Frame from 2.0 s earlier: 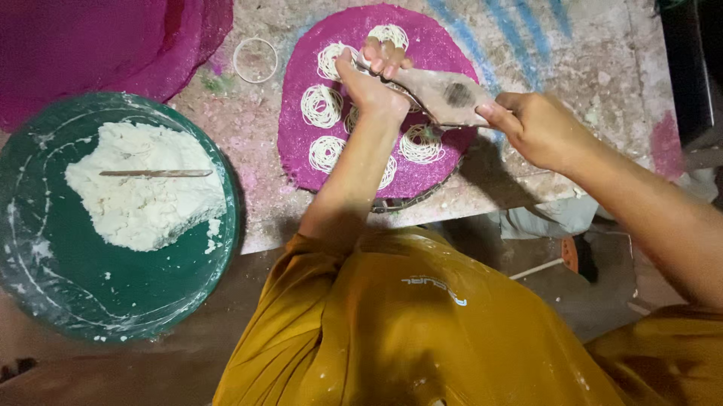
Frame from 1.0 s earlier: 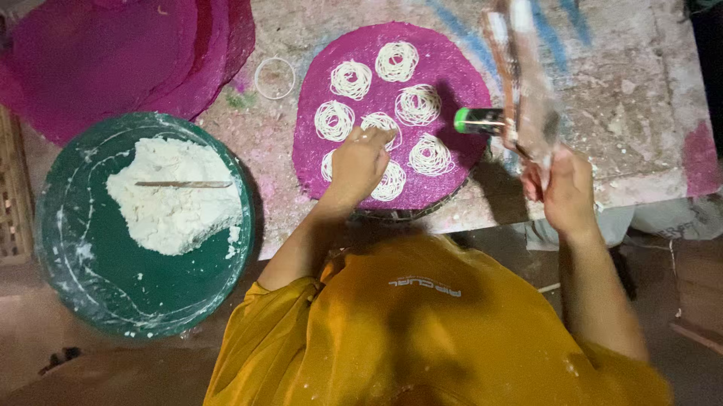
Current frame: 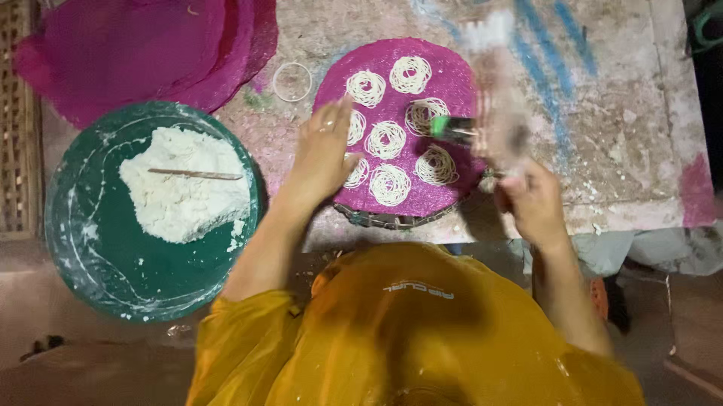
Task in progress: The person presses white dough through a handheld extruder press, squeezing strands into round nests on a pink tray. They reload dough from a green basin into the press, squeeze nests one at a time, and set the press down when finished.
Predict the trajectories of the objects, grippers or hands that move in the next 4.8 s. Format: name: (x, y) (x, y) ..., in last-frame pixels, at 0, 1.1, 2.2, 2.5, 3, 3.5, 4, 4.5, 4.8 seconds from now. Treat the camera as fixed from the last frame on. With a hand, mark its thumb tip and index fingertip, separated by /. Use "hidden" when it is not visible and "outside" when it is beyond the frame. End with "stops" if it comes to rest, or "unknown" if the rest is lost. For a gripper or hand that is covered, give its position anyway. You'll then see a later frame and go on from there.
wooden dough extruder press: (497, 113) (178, 243) (94, 246) (89, 270) (94, 275) (97, 273) (96, 273) (89, 269) (119, 239)
flat wooden spatula stick: (194, 174) (194, 174) (194, 174) (199, 162) (186, 225) (257, 211) (193, 232) (216, 238) (190, 199)
left hand: (365, 152)/(352, 90) (161, 276)/(186, 270) (122, 247)/(110, 244) (116, 258)/(93, 267) (118, 261)/(94, 261) (118, 260)/(91, 261) (120, 260)/(83, 262) (109, 256)/(87, 256) (140, 235)/(86, 222)
right hand: (507, 173)/(498, 181) (208, 189)/(183, 184) (166, 171)/(139, 161) (230, 150)/(227, 140) (220, 215)/(190, 219) (276, 198)/(277, 195) (222, 226)/(207, 227) (228, 230)/(223, 230) (207, 171)/(217, 180)

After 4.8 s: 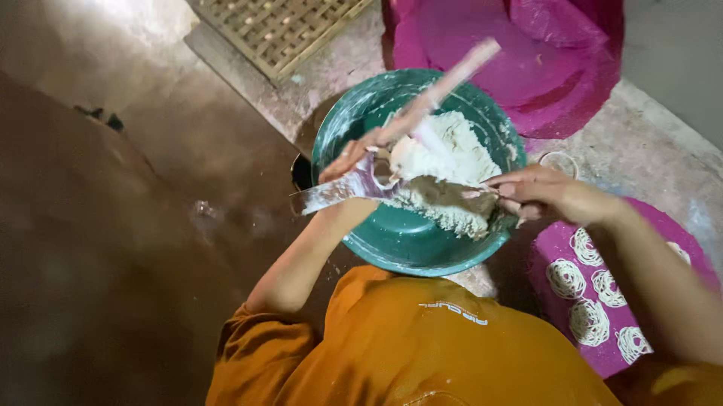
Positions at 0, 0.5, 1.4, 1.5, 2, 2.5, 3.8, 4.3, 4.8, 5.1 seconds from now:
wooden dough extruder press: (382, 164) (407, 151) (376, 112) (386, 125) (386, 153) (398, 160) (377, 116) (501, 179) (555, 302) (640, 296)
flat wooden spatula stick: (458, 189) (451, 179) (436, 163) (444, 162) (444, 170) (408, 186) (404, 158) (446, 122) stops
left hand: (395, 175)/(381, 133) (413, 179)/(412, 151) (384, 128)/(367, 87) (387, 131)/(369, 90) (401, 177)/(401, 154) (415, 188)/(413, 158) (379, 133)/(358, 92) (450, 236)/(471, 221) (526, 309)/(549, 289) (621, 325)/(625, 292)
right hand: (502, 190)/(484, 195) (490, 197)/(481, 184) (463, 175)/(451, 155) (473, 164)/(467, 165) (502, 183)/(493, 176) (433, 190)/(432, 180) (434, 176)/(419, 153) (581, 164)/(507, 110) (583, 327)/(646, 333) (686, 386)/(620, 304)

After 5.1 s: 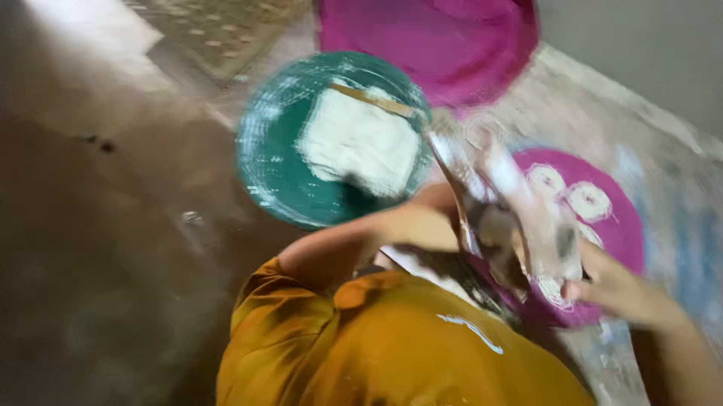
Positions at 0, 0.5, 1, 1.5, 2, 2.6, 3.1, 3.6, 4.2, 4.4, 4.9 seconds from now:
wooden dough extruder press: (514, 220) outside outside (623, 328) (594, 307) (615, 305) (601, 292) (633, 325) (635, 295) (655, 303) (672, 297)
round pink mesh sheet: (571, 231) (535, 232) (530, 228) (555, 232) stops
left hand: (497, 247)/(507, 220) (447, 252)/(436, 216) (461, 164)/(471, 148) (584, 211)/(622, 223) (567, 204)/(576, 215) (581, 200)/(594, 212) (546, 242)/(554, 264) (585, 209)/(611, 216) (608, 184)/(609, 209) (616, 194)/(620, 216) (631, 186)/(639, 212)
right hand: (544, 289)/(508, 234) (689, 384)/(682, 328) (689, 400)/(671, 350) (658, 380)/(595, 388) (621, 360)/(585, 399) (634, 356)/(613, 391) (631, 343)/(604, 357) (671, 382)/(606, 392) (660, 344)/(633, 373) (687, 351)/(665, 379) (700, 341)/(679, 374)

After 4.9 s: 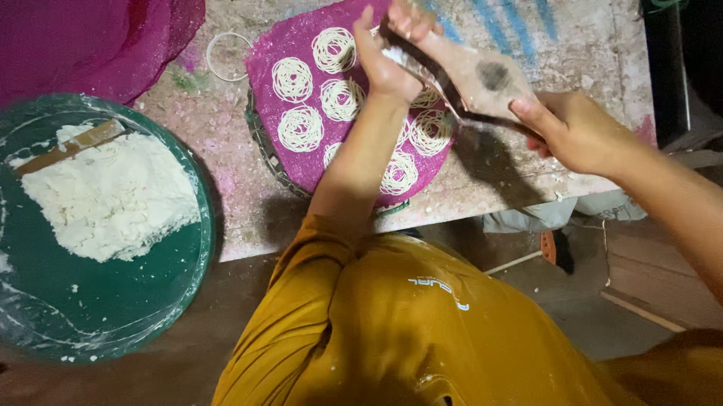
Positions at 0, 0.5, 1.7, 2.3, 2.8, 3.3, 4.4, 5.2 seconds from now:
wooden dough extruder press: (477, 81) (478, 73) (562, 106) (574, 109) (597, 125) (589, 138) (377, 143) (332, 120)
round pink mesh sheet: (77, 43) (77, 43) outside outside outside outside (359, 104) (359, 104)
left hand: (367, 4)/(394, 25) (405, 56)/(426, 80) (115, 20)/(79, 0) outside unknown
right hand: (519, 102)/(530, 135) (517, 107)/(517, 130) (573, 152)/(538, 126) (581, 159)/(537, 127) (600, 174)/(558, 135) (588, 187)/(548, 155) (431, 141)/(430, 179) (371, 135)/(400, 145)

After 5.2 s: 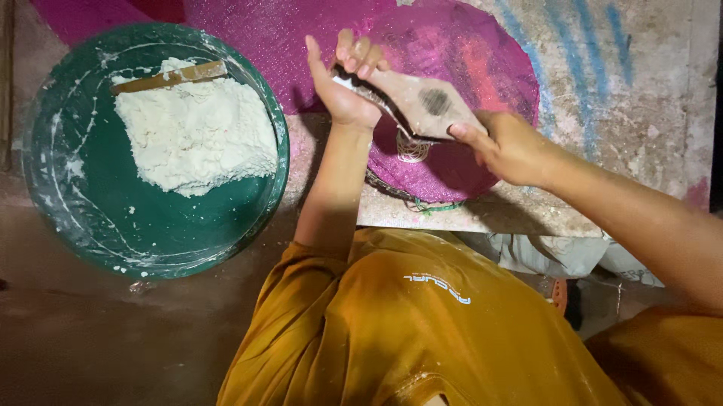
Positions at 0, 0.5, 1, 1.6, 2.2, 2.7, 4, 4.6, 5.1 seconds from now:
wooden dough extruder press: (420, 106) (436, 87) (451, 69) (386, 65) (384, 67) (403, 35) (556, 84) (563, 86) (340, 183)
left hand: (311, 41)/(343, 65) (347, 35)/(382, 43) (390, 122)/(385, 98) (283, 14)/(306, 37) (294, 18)/(306, 41) (323, 14)/(349, 17) (401, 176)/(404, 170) (387, 144)/(389, 139) (366, 183)/(392, 162)
right hand: (456, 127)/(473, 146) (473, 113)/(491, 131) (482, 97)/(484, 102) (425, 76)/(436, 79) (422, 71)/(442, 90) (444, 45)/(462, 67) (580, 135)/(532, 130) (585, 147)/(535, 139) (425, 193)/(452, 146)

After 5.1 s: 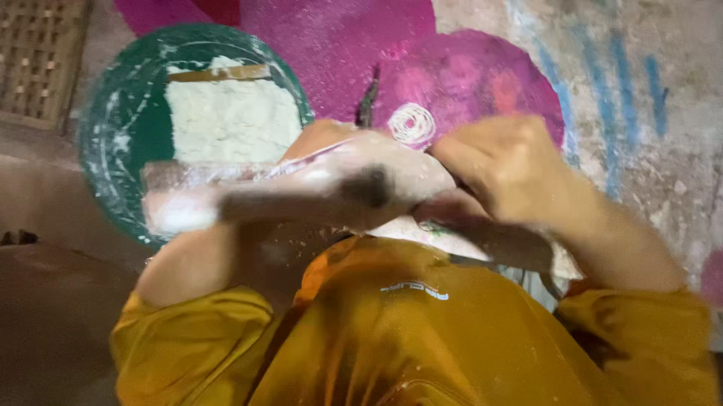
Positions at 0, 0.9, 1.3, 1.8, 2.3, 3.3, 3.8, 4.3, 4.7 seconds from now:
wooden dough extruder press: (356, 192) (196, 168) (165, 143) (133, 156) (111, 152) (164, 145) (161, 144) (139, 142) (155, 148)
flat wooden spatula stick: (219, 74) (219, 74) (214, 75) (197, 74) hidden hidden (106, 141) (96, 129) (110, 155)
left hand: (380, 195)/(408, 179) (195, 201)/(212, 195) (184, 175)/(182, 162) (164, 172)/(154, 163) (146, 165)/(125, 150) (199, 155)/(175, 121) (176, 148)/(138, 110) (159, 149)/(128, 118) (158, 148)/(146, 124)
right hand: (434, 213)/(466, 172) (243, 93)/(214, 91) (263, 79)/(254, 68) (229, 69)/(234, 60) (166, 111)/(175, 111) (184, 131)/(184, 121) (174, 125)/(156, 120) (173, 96)/(159, 93) (164, 146)/(153, 136)

